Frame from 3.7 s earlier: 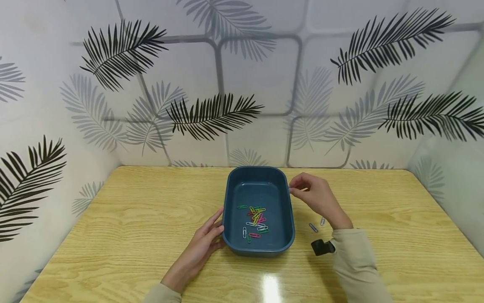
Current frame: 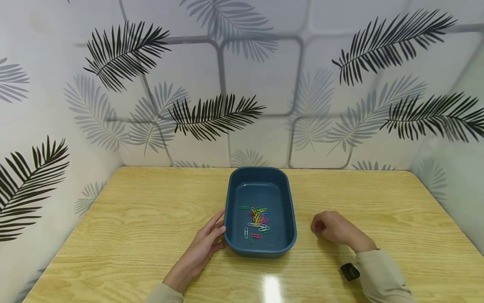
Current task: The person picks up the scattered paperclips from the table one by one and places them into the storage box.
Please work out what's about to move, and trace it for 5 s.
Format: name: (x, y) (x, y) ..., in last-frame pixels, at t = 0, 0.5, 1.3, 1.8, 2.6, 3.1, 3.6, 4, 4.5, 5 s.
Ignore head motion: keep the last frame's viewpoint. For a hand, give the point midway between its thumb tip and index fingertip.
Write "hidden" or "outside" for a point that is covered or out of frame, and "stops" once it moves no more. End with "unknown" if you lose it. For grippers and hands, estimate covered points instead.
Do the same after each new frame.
blue paperclip: hidden hidden (289, 199) (285, 199) (285, 198) (265, 214) stops
right hand: (311, 226) (312, 224) (288, 195) (284, 194) (284, 193) (284, 193) (287, 195) (307, 204) (317, 213) (317, 216)

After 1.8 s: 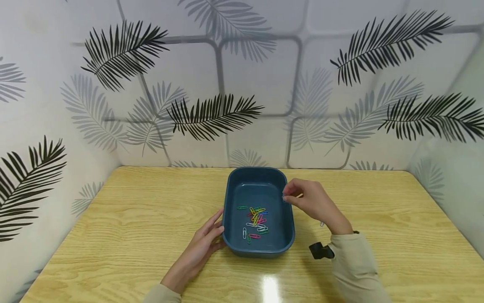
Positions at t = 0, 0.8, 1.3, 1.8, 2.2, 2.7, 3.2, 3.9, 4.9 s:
blue paperclip: (284, 199) (284, 198) (263, 214) stops
blue paperclip: (322, 224) (322, 224) (322, 224) (322, 224) (322, 224) hidden hidden (310, 208) (287, 208)
right hand: (282, 194) (283, 193) (282, 193) (286, 195) (306, 204) (316, 213) (316, 216) (306, 202) (285, 202)

